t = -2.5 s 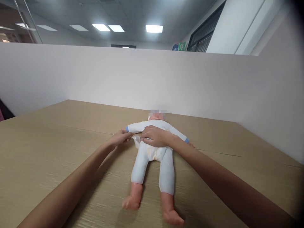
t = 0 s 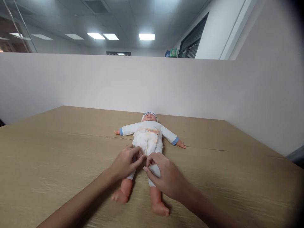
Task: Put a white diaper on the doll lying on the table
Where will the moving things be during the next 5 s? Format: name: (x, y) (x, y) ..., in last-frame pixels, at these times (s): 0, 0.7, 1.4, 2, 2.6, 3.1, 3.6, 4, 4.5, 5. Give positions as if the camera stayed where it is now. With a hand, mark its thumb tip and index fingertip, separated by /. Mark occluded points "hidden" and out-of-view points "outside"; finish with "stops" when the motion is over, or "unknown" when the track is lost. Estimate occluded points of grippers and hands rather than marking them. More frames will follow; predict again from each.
white diaper: (149, 142) (147, 144) (148, 144) (148, 145) (147, 146) (147, 146) (147, 148) stops
left hand: (145, 155)/(140, 159) (142, 158)/(139, 158) (147, 154)/(140, 159) (145, 154)/(140, 154) (144, 153)/(138, 150) (145, 154)/(143, 152) (144, 153)/(143, 153) (146, 153)/(147, 153) (143, 146)/(144, 147) (145, 151)/(146, 151)
right hand: (150, 166)/(150, 166) (153, 160)/(156, 156) (152, 160)/(151, 162) (152, 159)/(155, 154) (153, 160)/(153, 157) (150, 164)/(152, 158) (154, 155)/(156, 156) (151, 156)/(153, 158) (151, 152)/(148, 151) (150, 154)/(148, 153)

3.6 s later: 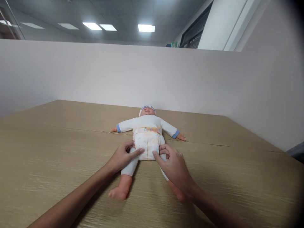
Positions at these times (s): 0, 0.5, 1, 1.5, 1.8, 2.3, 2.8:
left hand: (144, 149)/(143, 149) (147, 149)/(147, 149) (143, 142)/(144, 143) (146, 147)/(147, 146) (142, 143)/(143, 145) (135, 146)/(133, 139) (124, 131)/(125, 132)
right hand: (155, 151)/(157, 152) (152, 152)/(153, 154) (152, 147)/(149, 146) (150, 150)/(149, 149) (153, 150)/(151, 147) (162, 157)/(161, 149) (177, 134)/(175, 131)

